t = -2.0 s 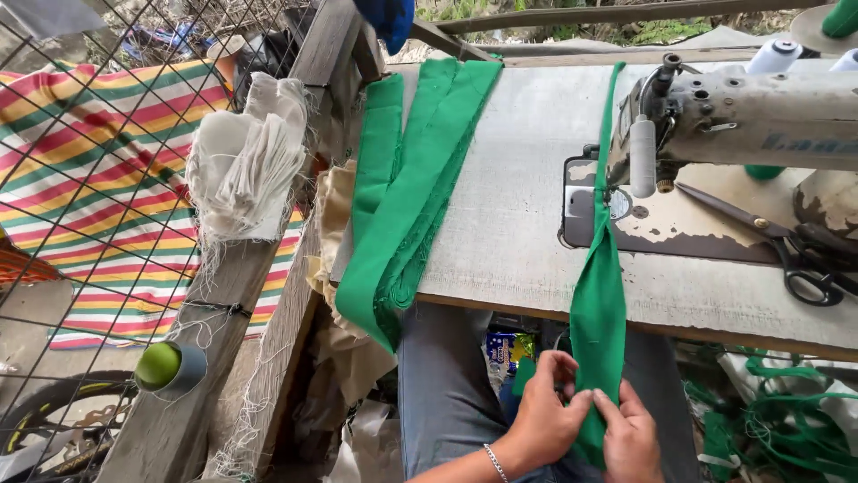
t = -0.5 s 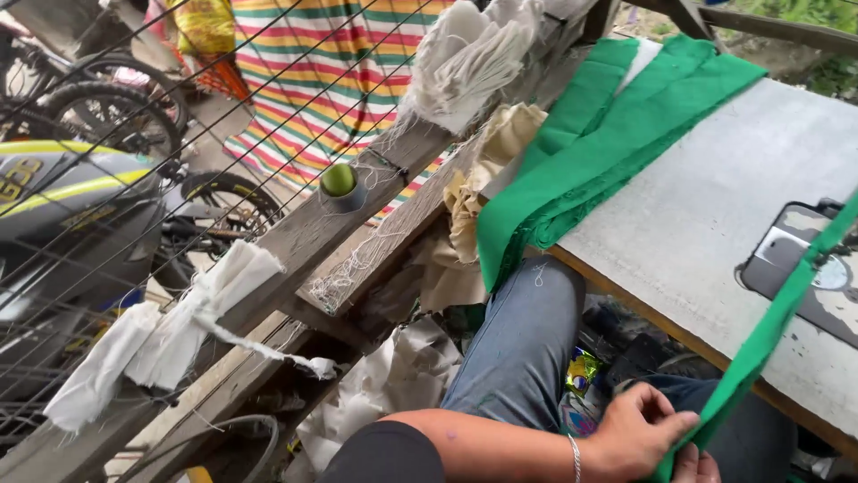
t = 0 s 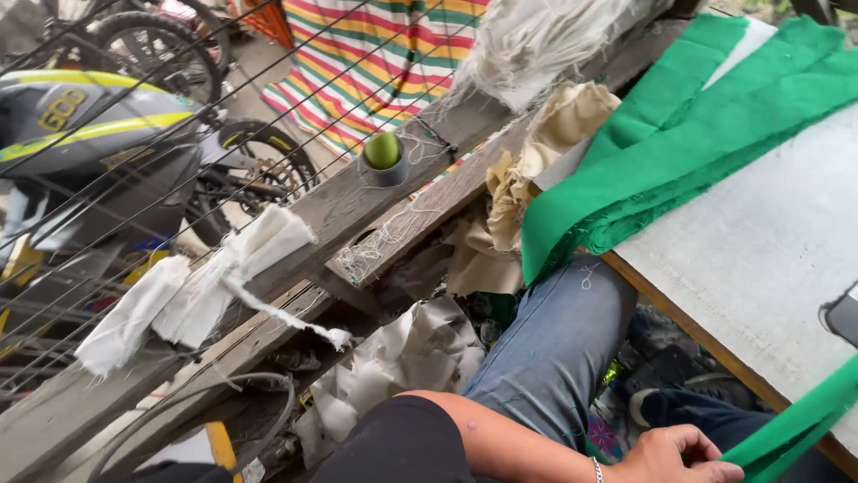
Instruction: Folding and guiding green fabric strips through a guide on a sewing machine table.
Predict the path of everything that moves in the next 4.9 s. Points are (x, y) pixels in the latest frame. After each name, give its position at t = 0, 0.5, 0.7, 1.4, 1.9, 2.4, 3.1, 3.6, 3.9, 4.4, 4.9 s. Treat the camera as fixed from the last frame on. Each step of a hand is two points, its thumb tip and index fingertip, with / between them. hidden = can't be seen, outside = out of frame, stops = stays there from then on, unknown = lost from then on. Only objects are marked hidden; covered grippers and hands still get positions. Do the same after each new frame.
long folded green fabric strip: (808, 419) (857, 391) (809, 410) (822, 392) (812, 385) (807, 389) (801, 398) (793, 400) (797, 397) (846, 394) outside
left hand: (738, 465)/(717, 465) (734, 479)/(717, 479) (714, 478)/(710, 474) (708, 468)/(694, 467) (683, 459)/(669, 467) (687, 465)/(677, 463) (697, 458)/(695, 464) (687, 456)/(697, 463) (699, 472)/(693, 456) (715, 473)/(712, 474) (782, 434)/(798, 437)

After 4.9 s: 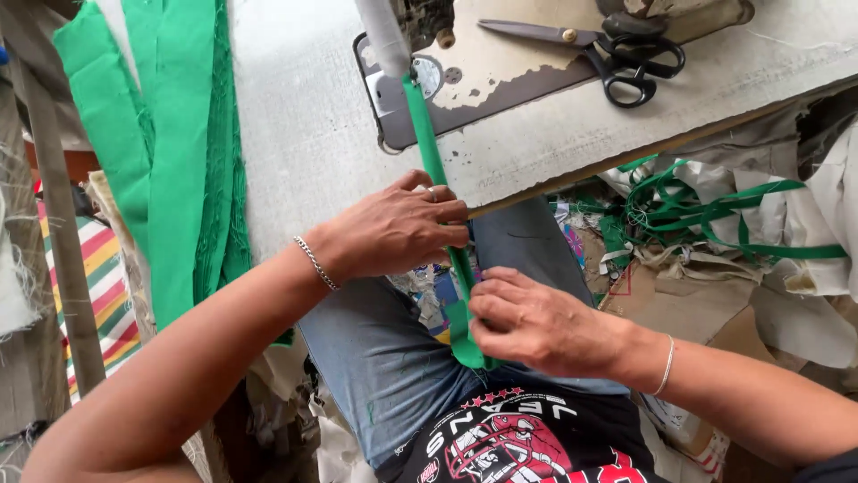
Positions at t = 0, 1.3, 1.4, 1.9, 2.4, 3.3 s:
long folded green fabric strip: (434, 168) (438, 172) (442, 177) (458, 205) (450, 197) (447, 207)
left hand: (450, 257)/(456, 246) (454, 230)/(452, 194) (457, 257)/(462, 222) (458, 156)/(440, 107) (460, 265)/(442, 248) (433, 167)/(431, 124)
right hand: (474, 332)/(475, 333) (497, 330)/(481, 325) (497, 332)/(490, 331) (501, 331)/(492, 328) (494, 325)/(484, 326) (493, 329)/(483, 328)

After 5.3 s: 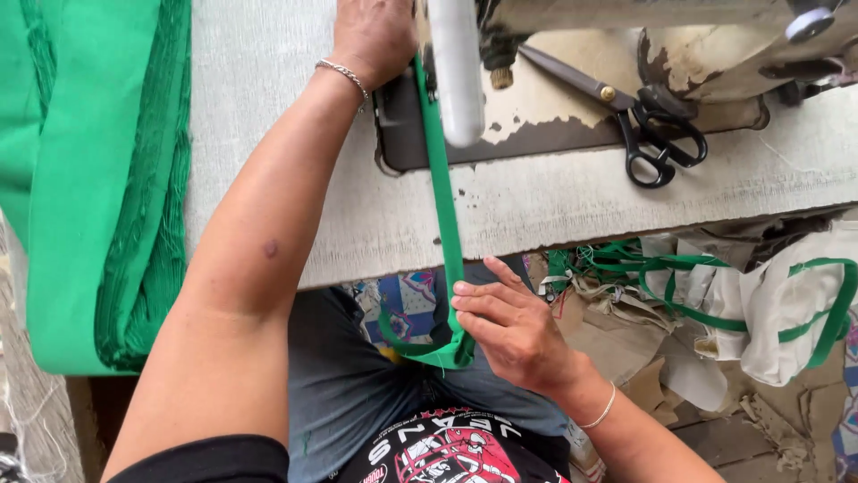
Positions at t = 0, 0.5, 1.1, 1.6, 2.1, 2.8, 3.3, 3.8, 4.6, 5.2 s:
long folded green fabric strip: (444, 201) (433, 236) (426, 190) (446, 185) (440, 221) (442, 245) (448, 228) (447, 244) (435, 259) (449, 256)
right hand: (466, 317)/(460, 320) (434, 185)/(434, 186) (445, 146)/(437, 151) (442, 301)/(455, 277) (452, 356)/(435, 336) (457, 367)/(432, 358) (475, 368)/(455, 369) (471, 373)/(465, 383) (450, 386)/(426, 393) (460, 413)/(448, 405)

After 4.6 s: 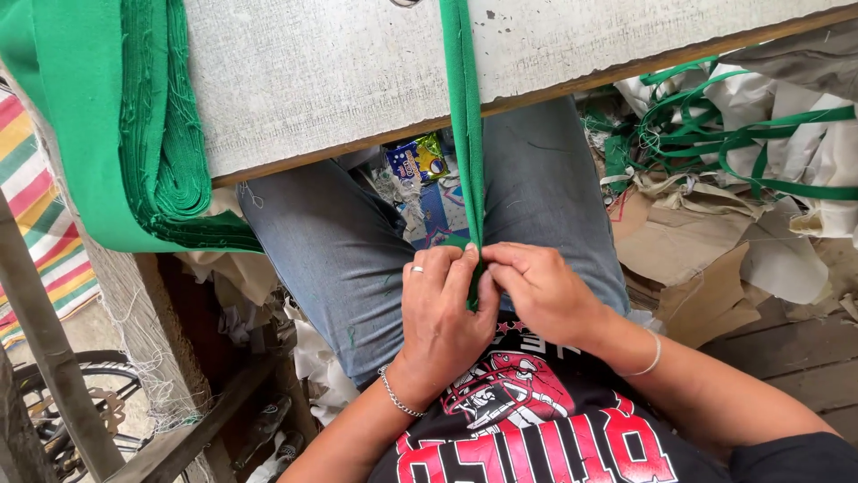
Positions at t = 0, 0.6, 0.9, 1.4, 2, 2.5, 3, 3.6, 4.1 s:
long folded green fabric strip: (464, 114) (476, 89) (480, 51) (492, 100) (484, 89) (485, 63) (491, 105) (479, 100) (487, 97)
left hand: (482, 267)/(477, 252) (474, 249)/(495, 228) (485, 169)/(474, 177) (480, 104)/(489, 92) (474, 82)/(481, 19) (503, 206)/(526, 149) (493, 67)/outside (509, 200)/(514, 199) (486, 104)/(475, 70)
right hand: (492, 260)/(467, 269) (502, 267)/(489, 266) (518, 270)/(510, 267) (532, 269)/(537, 277) (526, 265)/(518, 263) (531, 269)/(519, 268) (526, 279)/(530, 275) (515, 265)/(507, 269) (526, 270)/(516, 270)

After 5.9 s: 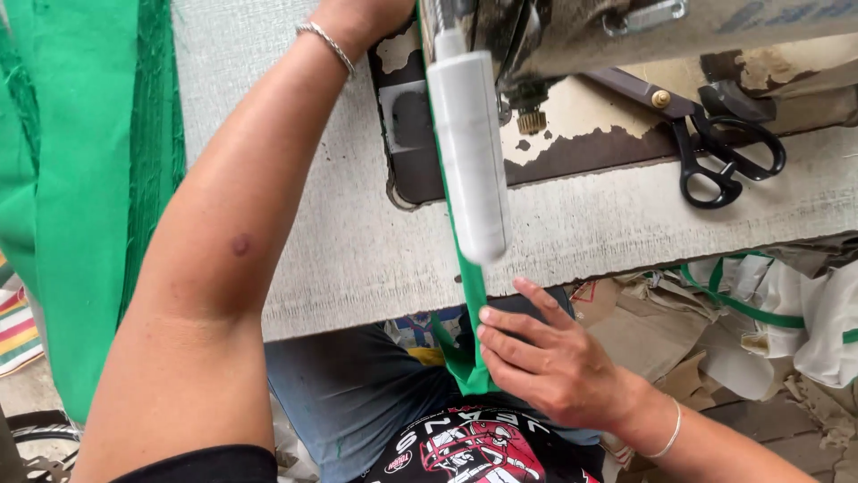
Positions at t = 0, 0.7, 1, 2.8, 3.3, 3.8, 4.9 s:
long folded green fabric strip: (468, 266) (461, 220) (467, 232) (469, 262) (471, 264) (490, 245) (476, 242)
right hand: (483, 360)/(483, 357) (464, 188)/(462, 205) (475, 203)/(460, 189) unknown

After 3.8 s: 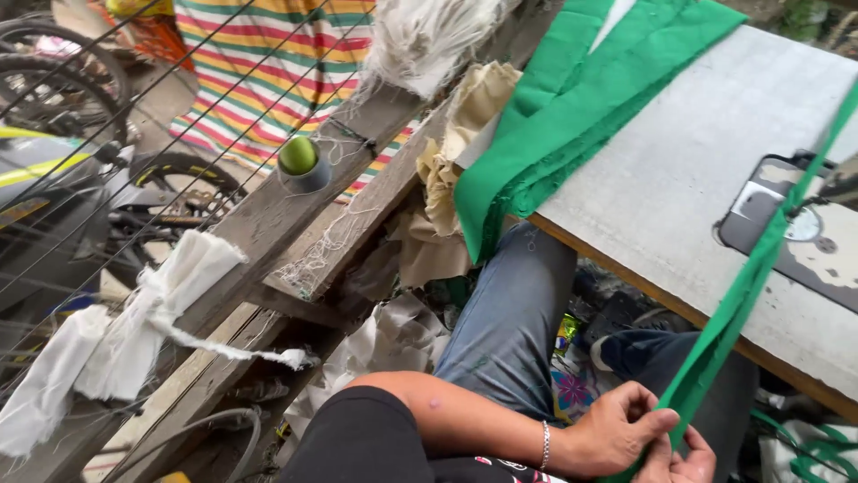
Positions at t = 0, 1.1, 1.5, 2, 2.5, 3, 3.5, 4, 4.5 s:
long folded green fabric strip: (731, 315) (724, 303) (720, 308) (710, 306) (709, 300) (695, 308) (717, 297) (757, 294) (743, 314)
left hand: (672, 416)/(656, 417) (648, 413)/(632, 418) (639, 416)/(631, 417) (613, 409)/(618, 406) (603, 401)/(612, 391) (607, 403)/(604, 393) (611, 392)/(593, 399) (663, 392)/(671, 381) (726, 299)/(725, 298)
right hand: (665, 418)/(682, 425) (660, 422)/(652, 427) (641, 423)/(638, 430) (616, 422)/(614, 413) (606, 409)/(596, 400) (612, 433)/(592, 400) (628, 389)/(627, 394) (679, 423)/(668, 422) (693, 438)/(674, 427)

